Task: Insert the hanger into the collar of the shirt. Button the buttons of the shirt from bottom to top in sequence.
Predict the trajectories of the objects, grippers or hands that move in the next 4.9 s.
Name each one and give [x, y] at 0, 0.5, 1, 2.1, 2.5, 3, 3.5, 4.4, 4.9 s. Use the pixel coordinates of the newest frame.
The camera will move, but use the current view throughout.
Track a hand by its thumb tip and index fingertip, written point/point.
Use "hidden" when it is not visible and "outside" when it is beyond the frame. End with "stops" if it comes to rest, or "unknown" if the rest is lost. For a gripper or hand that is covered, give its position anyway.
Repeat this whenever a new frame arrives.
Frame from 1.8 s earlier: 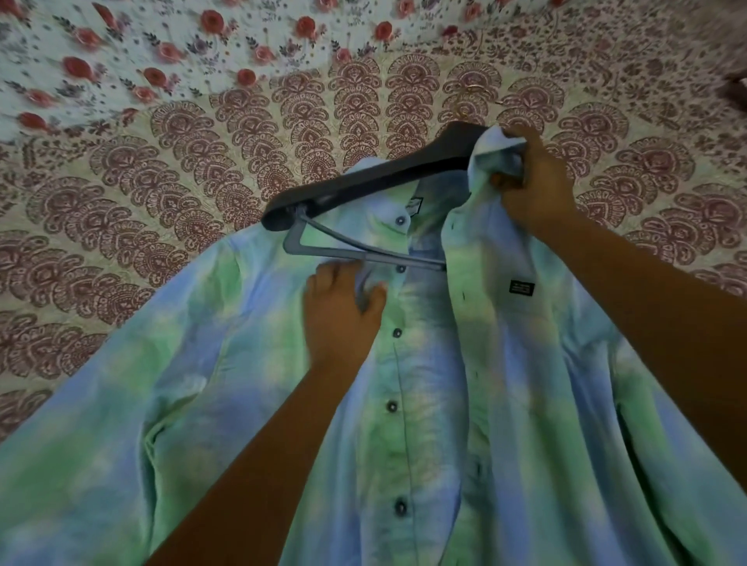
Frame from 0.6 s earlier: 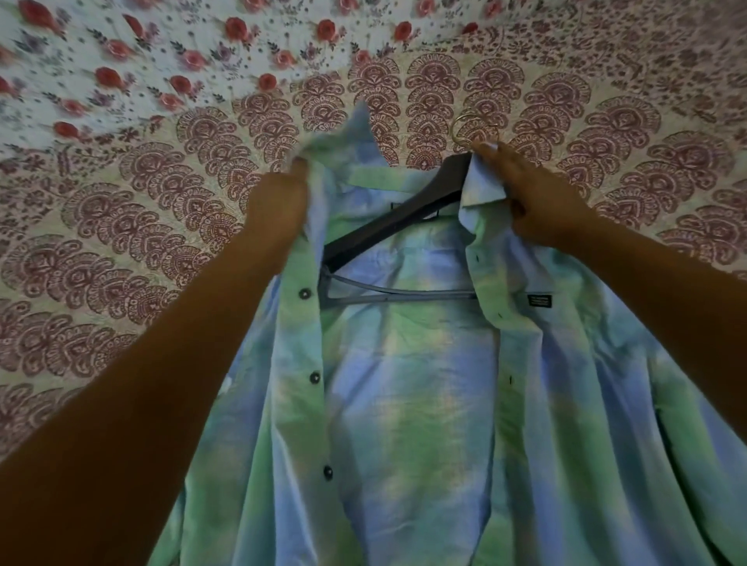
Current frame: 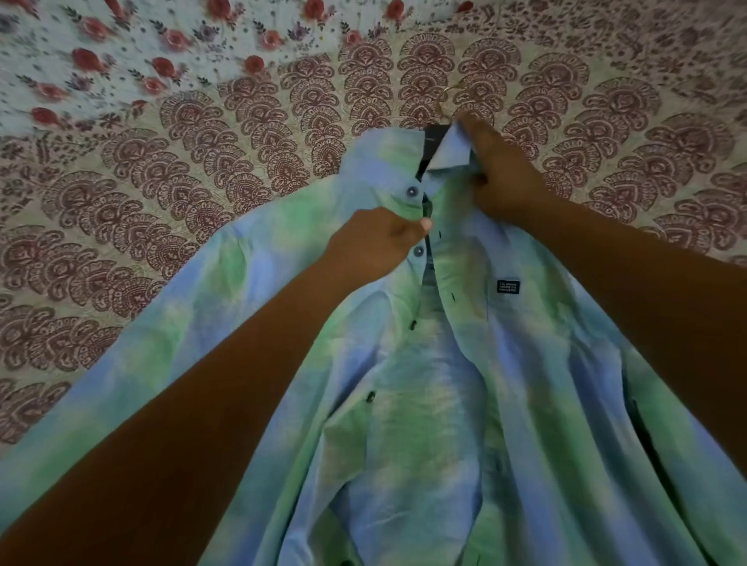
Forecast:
green and blue plaid shirt: [420, 403] [424, 402] [426, 408] [444, 544] [440, 522] outside [444, 541] outside [446, 561]
black clothes hanger: [433, 144] [423, 168] [430, 162] [430, 162] [430, 162] [430, 162] [430, 162] [430, 162] hidden
left hand: [432, 219]/[396, 264] [360, 186]/[345, 167] [375, 223]/[372, 200] outside outside outside outside outside outside
right hand: [478, 176]/[463, 114] [463, 185]/[457, 133] [450, 223]/[458, 178] outside outside outside outside outside outside

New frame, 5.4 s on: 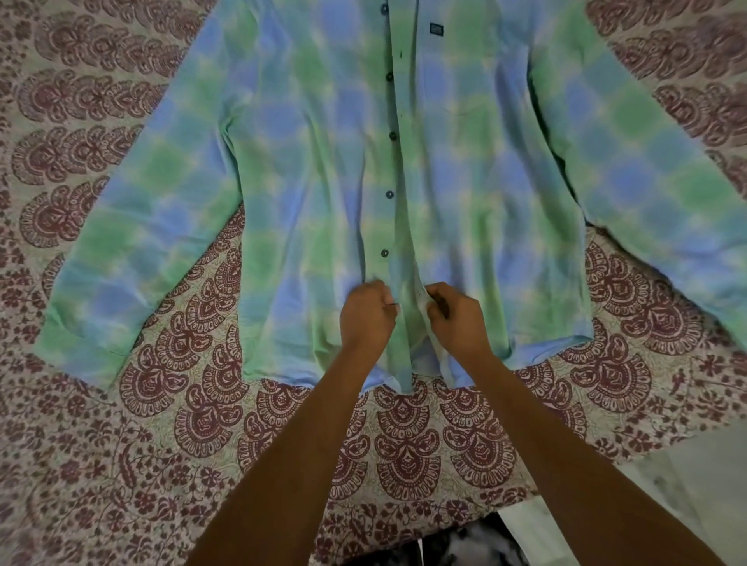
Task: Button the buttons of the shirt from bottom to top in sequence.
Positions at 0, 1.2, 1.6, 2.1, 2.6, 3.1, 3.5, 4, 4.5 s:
left hand: [392, 305]/[389, 306] [398, 299]/[404, 289] [406, 285]/[406, 285] [402, 275]/[399, 274] [398, 276]/[398, 273] [395, 268]/[391, 271] [399, 282]/[393, 283] [402, 292]/[396, 264] [369, 245]/[379, 242]
right hand: [434, 304]/[424, 292] [417, 297]/[411, 295] [409, 295]/[411, 291] [411, 289]/[405, 283] [412, 280]/[408, 274] [406, 277]/[403, 272] [408, 287]/[406, 285] [409, 296]/[407, 300] [385, 257]/[397, 225]

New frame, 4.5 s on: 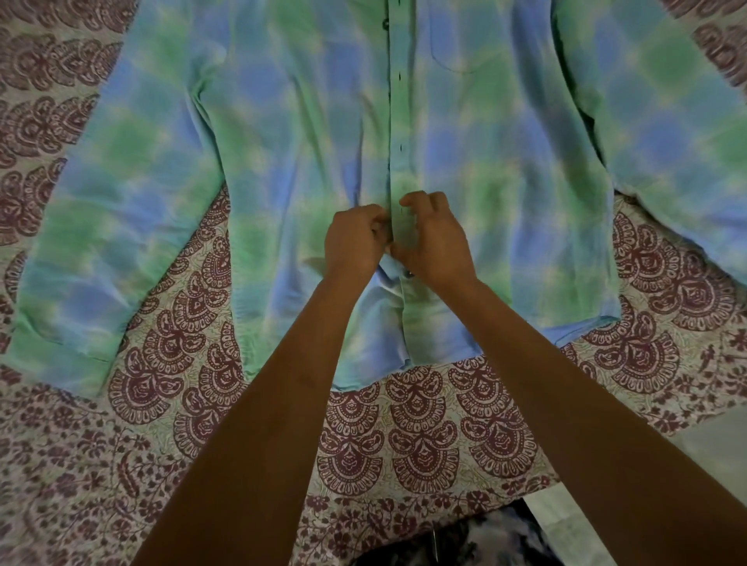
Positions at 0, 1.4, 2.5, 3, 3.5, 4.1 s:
left hand: [374, 227]/[384, 222] [403, 211]/[410, 208] [411, 206]/[410, 208] [402, 207]/[407, 206] [401, 209]/[404, 202] [368, 171]/[383, 161]
right hand: [392, 240]/[404, 203] [429, 230]/[425, 210] [409, 211]/[414, 216] [412, 211]/[417, 224] [423, 215]/[420, 217] [410, 176]/[420, 167]

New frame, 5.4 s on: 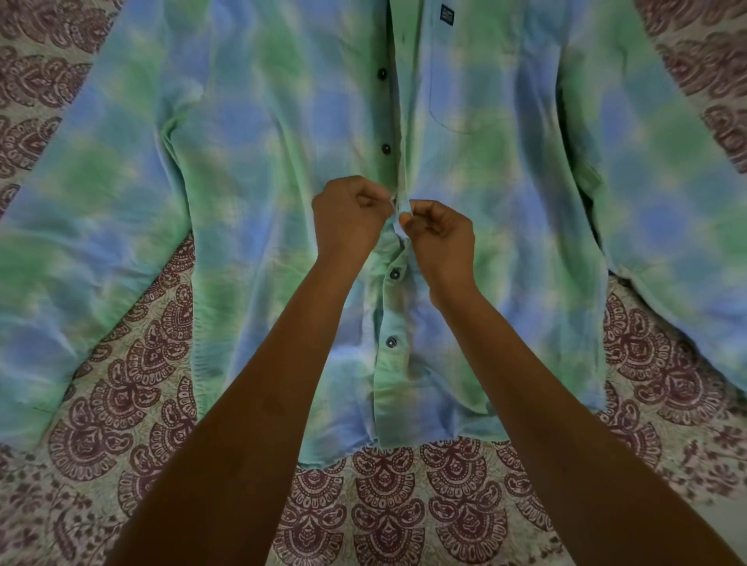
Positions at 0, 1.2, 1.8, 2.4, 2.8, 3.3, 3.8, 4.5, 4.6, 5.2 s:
left hand: [381, 204]/[386, 199] [373, 212]/[386, 205] [389, 196]/[387, 196] [389, 198]/[386, 201] [384, 200]/[384, 200] [390, 193]/[389, 192] [353, 147]/[372, 141] [387, 139]/[391, 139] [383, 137]/[389, 138] [395, 130]/[403, 124]
right hand: [404, 217]/[402, 209] [388, 217]/[395, 211] [394, 215]/[401, 211] [404, 209]/[399, 208] [407, 209]/[399, 208] [406, 207]/[407, 208] [402, 145]/[407, 133] [408, 143]/[404, 138] stops

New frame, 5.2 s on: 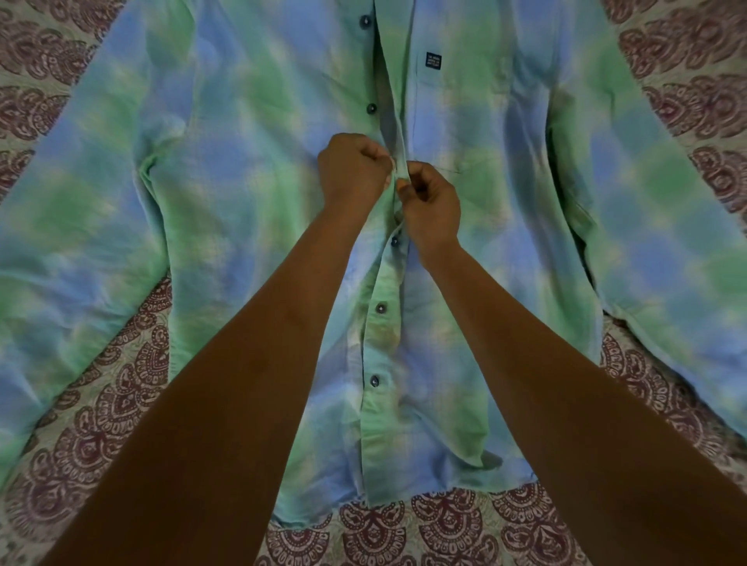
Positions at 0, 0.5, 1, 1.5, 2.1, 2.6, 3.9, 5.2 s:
left hand: [385, 168]/[392, 164] [383, 177]/[390, 168] [382, 168]/[389, 167] [376, 156]/[384, 154] [380, 153]/[387, 153] [380, 157]/[388, 157] [376, 154]/[382, 153] [365, 98]/[377, 99]
right hand: [399, 184]/[390, 172] [400, 170]/[394, 171] [397, 184]/[397, 175] [397, 172]/[394, 160] [399, 165]/[395, 159] [405, 164]/[396, 162] [393, 168]/[391, 173] [400, 95]/[400, 95]

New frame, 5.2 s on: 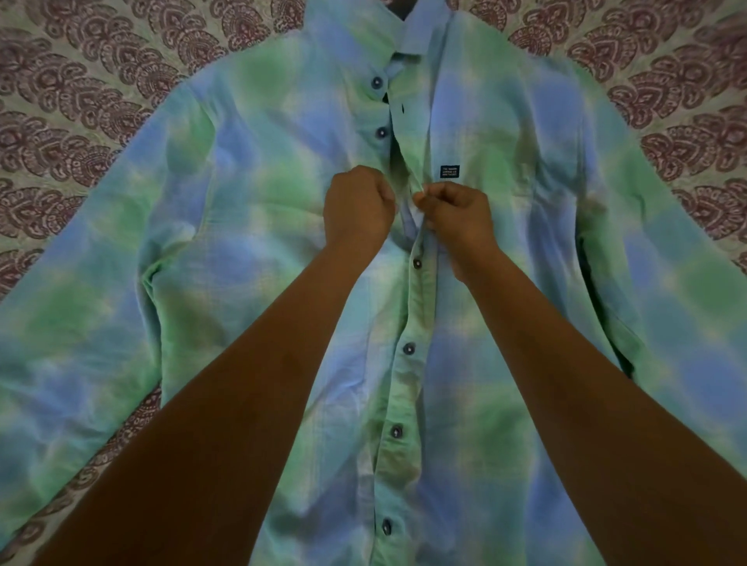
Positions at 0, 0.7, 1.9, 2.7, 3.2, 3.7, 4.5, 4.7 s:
left hand: [380, 200]/[392, 201] [395, 191]/[405, 185] [391, 191]/[393, 189] [389, 188]/[391, 185] [381, 191]/[380, 185] [357, 125]/[375, 116] [370, 98]/[369, 97] [383, 99]/[388, 93]
right hand: [416, 198]/[416, 202] [416, 194]/[409, 186] [400, 208]/[405, 195] [410, 193]/[404, 202] [400, 191]/[403, 192] [380, 151]/[405, 100] [408, 90]/[403, 90] [411, 101]/[393, 94]

